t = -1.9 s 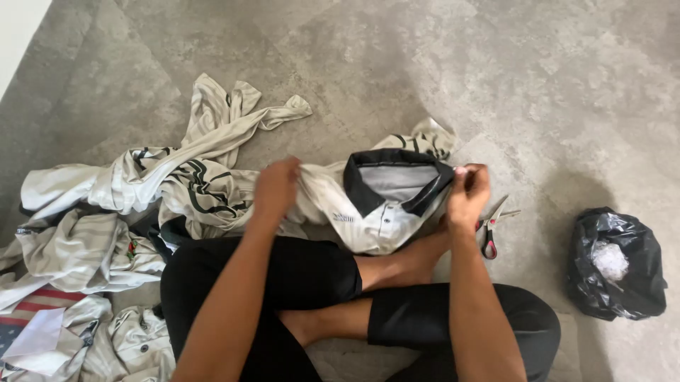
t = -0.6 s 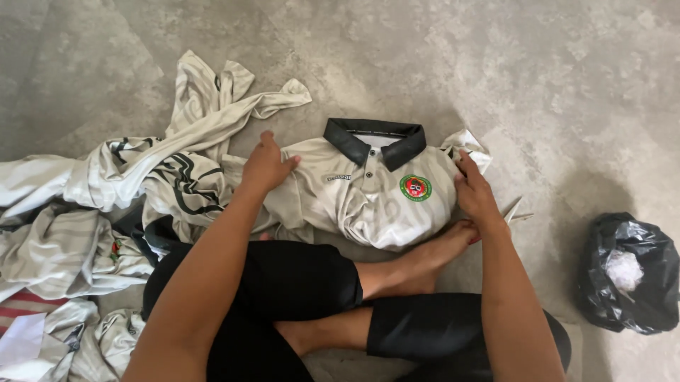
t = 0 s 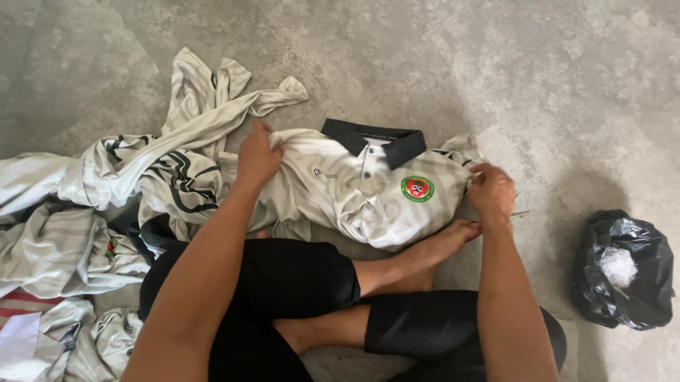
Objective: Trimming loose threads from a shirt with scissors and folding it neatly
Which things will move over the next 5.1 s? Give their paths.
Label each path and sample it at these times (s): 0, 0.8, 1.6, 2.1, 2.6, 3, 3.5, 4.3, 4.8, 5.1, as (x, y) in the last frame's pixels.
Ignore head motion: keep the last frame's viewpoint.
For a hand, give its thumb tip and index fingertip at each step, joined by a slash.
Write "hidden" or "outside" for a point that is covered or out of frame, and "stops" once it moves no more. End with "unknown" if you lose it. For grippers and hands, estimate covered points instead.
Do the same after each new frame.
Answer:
beige polo shirt with black collar: (367, 189) (364, 185) (380, 184) (377, 192) (366, 199) (364, 196) (360, 188) (340, 188) (338, 190) (345, 192)
left hand: (282, 148)/(269, 132) (369, 226)/(377, 195) (372, 233)/(383, 203) (369, 224)/(367, 182) (338, 174)/(328, 153) (311, 149)/(308, 145) (318, 146)/(296, 125) (322, 213)/(341, 189) (421, 213)/(428, 183) (474, 218)/(473, 208)
right hand: (478, 182)/(473, 174) (428, 202)/(422, 196) outside (444, 222)/(443, 188) (448, 199)/(449, 174) (451, 177)/(446, 159) (502, 163)/(510, 147) (484, 174)/(487, 168) (483, 204)/(481, 192) (481, 211)/(482, 196)

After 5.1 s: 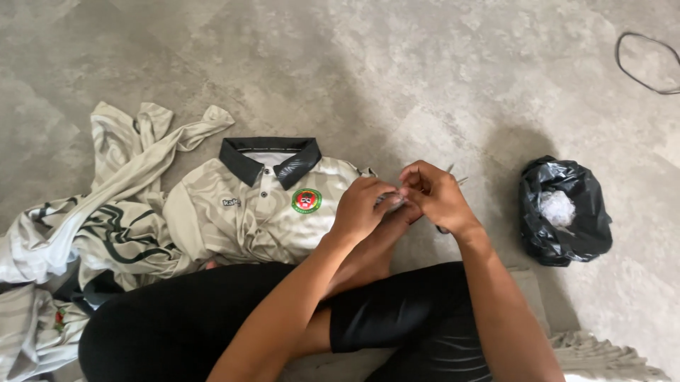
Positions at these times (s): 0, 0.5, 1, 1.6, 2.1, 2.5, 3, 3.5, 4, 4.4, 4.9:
red and black scissors: (444, 202) (444, 202) (429, 202) (442, 198) (414, 205) (376, 219) stops
left hand: (399, 200)/(396, 191) (388, 196)/(391, 194) (382, 188)/(383, 191) (339, 201)/(337, 200) (326, 196)/(329, 198) (321, 193)/(323, 196) stops
right hand: (402, 192)/(399, 178) (436, 194)/(442, 185) (419, 210)/(444, 168) (443, 208)/(450, 192) (412, 215)/(406, 185) (385, 239)/(381, 216) (384, 245)/(380, 220) (387, 246)/(385, 228) (381, 245)/(378, 223) (384, 244)/(383, 226) (384, 242)/(383, 220)

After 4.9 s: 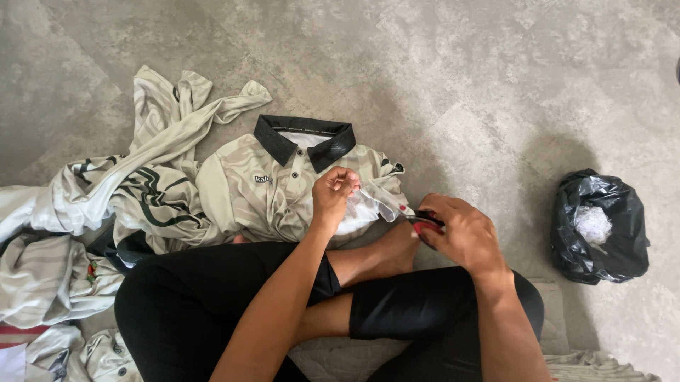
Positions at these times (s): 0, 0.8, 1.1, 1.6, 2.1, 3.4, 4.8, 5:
red and black scissors: (407, 211) (404, 211) (407, 207) (412, 188) (404, 182) (402, 187) (419, 213) (420, 213)
left hand: (355, 174)/(357, 178) (357, 174)/(358, 178) (350, 170)/(353, 176) (356, 170)/(358, 176) (376, 189)/(374, 190) stops
right hand: (417, 230)/(419, 208) (418, 231)/(421, 215) (418, 225)/(421, 206) (413, 207)/(424, 184) (398, 192)/(420, 172) (404, 201)/(417, 177) (438, 232)/(442, 213) (442, 232)/(446, 214)

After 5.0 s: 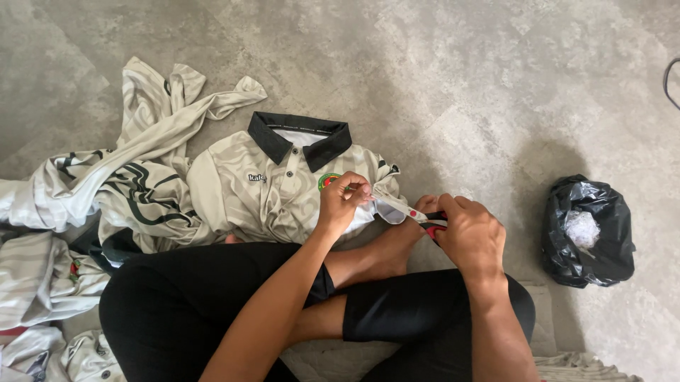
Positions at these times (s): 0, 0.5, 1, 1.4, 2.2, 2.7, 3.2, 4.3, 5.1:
red and black scissors: (416, 215) (416, 215) (414, 215) (413, 215) (415, 213) (414, 213) (429, 197) (397, 187) (403, 188)
right hand: (438, 234)/(443, 217) (440, 234)/(444, 215) (438, 233)/(441, 216) (439, 233)/(440, 218) (435, 232)/(442, 215) (435, 229)/(441, 212) (435, 213)/(445, 198) (389, 196)/(401, 180) (388, 200)/(399, 180)

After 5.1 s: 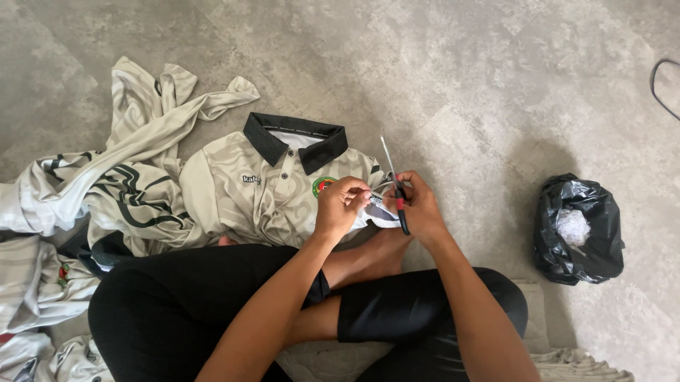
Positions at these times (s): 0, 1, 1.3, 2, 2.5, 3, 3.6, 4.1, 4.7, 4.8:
red and black scissors: (396, 189) (394, 187) (400, 186) (410, 187) (396, 248) (396, 242) (397, 240) (403, 235) (419, 186) (416, 188)
left hand: (368, 191)/(368, 189) (379, 203)/(376, 191) (374, 199)/(374, 195) (374, 201)/(372, 199) (370, 196)/(370, 194) (371, 196)/(370, 194) (371, 196)/(370, 195) (370, 194)/(370, 193) (383, 213)/(382, 208) (388, 218)/(386, 213)
right hand: (381, 201)/(393, 181) (384, 199)/(394, 180) (385, 197)/(398, 179) (397, 201)/(412, 177) (384, 257)/(389, 275) (384, 248)/(392, 270) (385, 247)/(393, 268) (388, 248)/(398, 256) (402, 195)/(418, 180) (402, 194)/(418, 181)

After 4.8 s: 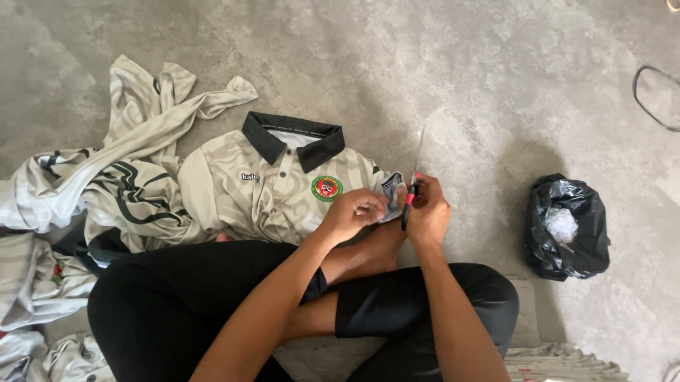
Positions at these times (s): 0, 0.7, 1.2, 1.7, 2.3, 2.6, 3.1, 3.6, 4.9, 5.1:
red and black scissors: (412, 185) (413, 188) (400, 192) (409, 188) (404, 189) (407, 188) (414, 186) (419, 186) (406, 233) (405, 231)
left hand: (385, 215)/(383, 210) (378, 201)/(377, 198) (370, 193)/(370, 189) (376, 199)/(374, 191) (375, 197)/(374, 191) (371, 194)/(372, 193) (367, 187)/(367, 192) (369, 185)/(368, 199) (355, 177)/(356, 192) (351, 178)/(352, 191)
right hand: (399, 191)/(415, 178) (388, 195)/(395, 186) (373, 207)/(394, 175) (381, 203)/(394, 180) (382, 203)/(396, 183) (383, 201)/(396, 184) (387, 199)/(401, 183) (392, 195)/(405, 184) (403, 235)/(386, 251) (400, 231)/(386, 249)

